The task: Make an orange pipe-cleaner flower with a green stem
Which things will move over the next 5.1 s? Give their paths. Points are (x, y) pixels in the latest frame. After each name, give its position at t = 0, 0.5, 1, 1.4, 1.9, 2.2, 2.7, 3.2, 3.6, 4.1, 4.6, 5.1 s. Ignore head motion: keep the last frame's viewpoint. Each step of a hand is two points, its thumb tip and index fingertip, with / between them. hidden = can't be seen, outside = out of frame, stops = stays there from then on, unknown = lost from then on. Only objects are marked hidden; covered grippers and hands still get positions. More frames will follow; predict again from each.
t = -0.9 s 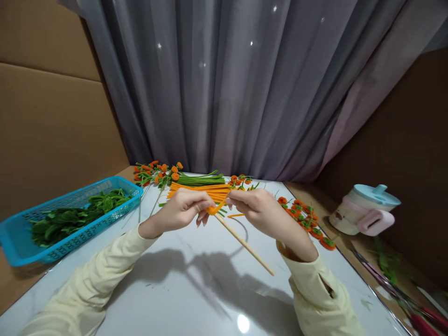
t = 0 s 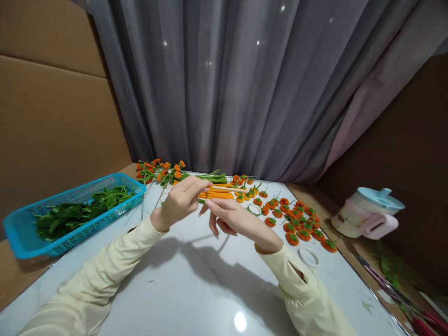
wooden stick: (221, 187) (229, 215) (244, 224) (241, 252) (248, 204) (235, 207) (241, 241) (241, 229) (242, 236) (255, 232) (255, 201) (240, 193)
orange pipe cleaner: (207, 193) (225, 202) (216, 199) (220, 208) (277, 227) (223, 207) (224, 217) (220, 210) (219, 212) (221, 207) (224, 199) (219, 201)
left hand: (197, 187)/(213, 187) (207, 196)/(216, 202) (211, 190)/(214, 193) (213, 200)/(220, 212) (213, 193)/(221, 198) (208, 204)/(225, 203) (217, 206)/(221, 215) (210, 204)/(220, 201) (211, 202)/(220, 208) (213, 202)/(229, 202) (219, 199)/(229, 198) (213, 200)/(221, 194)
right hand: (206, 202)/(203, 218) (245, 203)/(239, 212) (229, 205)/(233, 219) (233, 203)/(222, 207) (235, 209)/(225, 208) (239, 224)/(230, 225) (252, 218)/(239, 224) (230, 212)/(214, 212) (227, 213)/(216, 216) (226, 206)/(222, 221) (228, 202)/(220, 214) (217, 207)/(231, 234)

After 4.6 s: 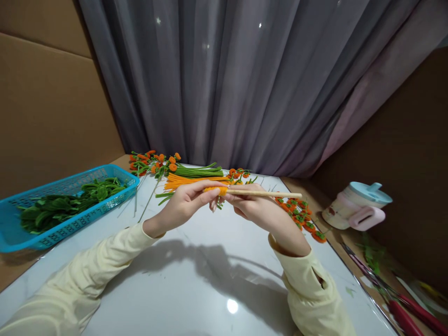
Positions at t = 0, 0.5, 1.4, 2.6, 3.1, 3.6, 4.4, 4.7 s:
wooden stick: (253, 193) (238, 185) hidden (248, 186) (242, 195) (242, 191) (242, 186) (246, 189)
orange pipe cleaner: (221, 191) (216, 193) (224, 208) (216, 189) (220, 200) (223, 211) (306, 236) (292, 227)
left hand: (216, 191)/(226, 190) (210, 192)/(218, 186) (213, 209)/(218, 209) (212, 186)/(212, 191) (205, 196)/(223, 189) (200, 206)/(222, 208) (215, 198)/(206, 197) (218, 192)/(226, 184)
right hand: (225, 195)/(216, 207) (214, 199)/(228, 226) (230, 211)/(237, 223) (239, 202)/(233, 210) (225, 215)/(238, 230) (229, 216)/(242, 232) (233, 202)/(231, 207) (227, 201)/(231, 215)

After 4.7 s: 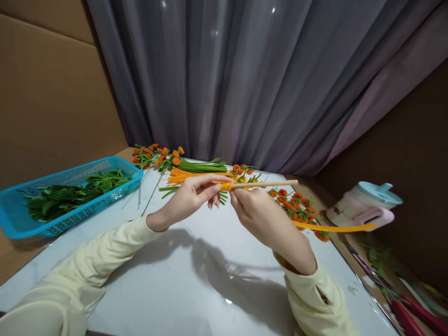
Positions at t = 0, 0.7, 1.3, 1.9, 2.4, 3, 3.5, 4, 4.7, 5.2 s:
wooden stick: (253, 185) hidden hidden (242, 222) (243, 225) (242, 231) (241, 235) (241, 238) (241, 231) (243, 212)
orange pipe cleaner: (301, 225) (296, 212) (281, 195) (224, 210) (223, 209) (224, 215) (225, 226) (226, 230) (223, 216) (223, 202)
left hand: (224, 186)/(233, 179) (213, 197)/(228, 192) (207, 207)/(221, 211) (227, 219)/(232, 215) (225, 218)/(230, 214) (224, 222)/(228, 219) (221, 226)/(228, 229) (220, 231)/(228, 232) (219, 218)/(226, 218) (217, 203)/(223, 200)
right hand: (233, 197)/(236, 210) (247, 204)/(242, 210) (245, 209)/(234, 212) (239, 214)/(245, 223) (231, 213)/(244, 224) (234, 220)/(244, 235) (231, 227)/(241, 240) (234, 229)/(242, 243) (230, 216)/(235, 229) (224, 197)/(225, 215)

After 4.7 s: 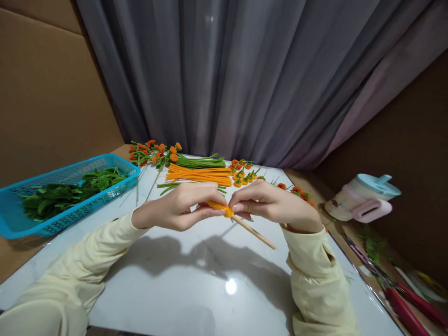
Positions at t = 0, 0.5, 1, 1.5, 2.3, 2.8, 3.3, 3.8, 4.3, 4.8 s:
wooden stick: (242, 224) (244, 205) (251, 201) (244, 188) (232, 176) (231, 199) (232, 203) (246, 204) (240, 178) (235, 213)
orange pipe cleaner: (224, 210) (223, 195) (241, 230) (239, 218) (219, 188) (222, 194) (221, 196) (221, 192) (226, 199) (221, 200)
left hand: (220, 212)/(227, 211) (218, 196)/(223, 193) (213, 196)/(232, 190) (206, 187)/(225, 183) (209, 179)/(219, 176) (216, 191)/(220, 194) (211, 191)/(218, 197) (213, 188)/(223, 192) (197, 177)/(222, 174) (209, 190)/(223, 197)
right hand: (231, 209)/(236, 222) (224, 190)/(225, 208) (225, 195)/(225, 211) (219, 184)/(213, 196) (219, 198)/(226, 214) (236, 195)/(230, 203) unknown

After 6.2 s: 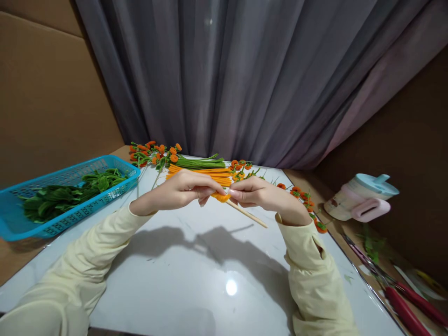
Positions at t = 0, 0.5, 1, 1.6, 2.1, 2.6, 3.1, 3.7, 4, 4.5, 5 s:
wooden stick: (238, 208) (238, 171) (221, 200) (236, 165) (222, 201) (231, 169) (212, 218) (213, 196) (215, 194) (217, 195) (220, 199)
orange pipe cleaner: (221, 197) (220, 173) (213, 194) (217, 168) (211, 193) (218, 169) (205, 208) (207, 197) stops
left hand: (213, 191)/(224, 196) (206, 172)/(218, 166) (199, 187)/(210, 193) (211, 163)/(217, 169) (208, 184)/(200, 197) (211, 166)/(214, 171) (204, 200)/(199, 209) (202, 197)/(201, 197) (202, 196)/(203, 196) (203, 195)/(203, 197) (207, 194)/(206, 200)
right hand: (227, 192)/(244, 204) (220, 177)/(220, 190) (217, 197)/(227, 210) (220, 171)/(223, 188) (221, 194)/(232, 207) (222, 174)/(222, 187) (210, 213)/(220, 222) (213, 199)/(213, 198) (214, 199)/(212, 200) (213, 200)/(212, 204) (213, 203)/(214, 208)

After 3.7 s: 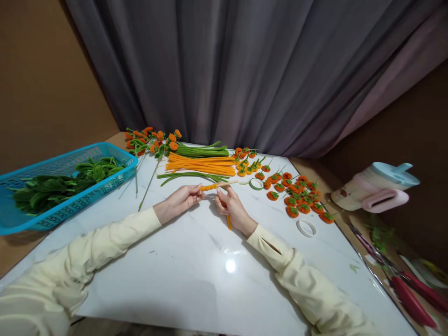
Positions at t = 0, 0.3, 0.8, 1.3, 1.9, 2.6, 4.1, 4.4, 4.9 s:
wooden stick: (216, 186) (219, 184) (221, 186) (225, 190) (224, 191) (211, 196) (221, 192) (213, 192) (207, 205)
orange pipe cleaner: (211, 188) (212, 186) (212, 187) (215, 189) (214, 189) (209, 191) (214, 188) (212, 188) (202, 200)
left hand: (205, 187)/(204, 187) (205, 186)/(206, 186) (206, 185)/(206, 187) (210, 184)/(210, 191) (211, 185)/(212, 190) (199, 189)/(205, 192) (207, 182)/(212, 185) (197, 189)/(210, 187) (200, 192)/(192, 201)
right hand: (217, 189)/(217, 188) (218, 189)/(216, 190) (218, 191)/(216, 194) (217, 193)/(218, 199) (218, 193)/(214, 197) (210, 200)/(204, 205) (216, 193)/(215, 203) (214, 193)/(211, 203) (212, 204)/(216, 215)

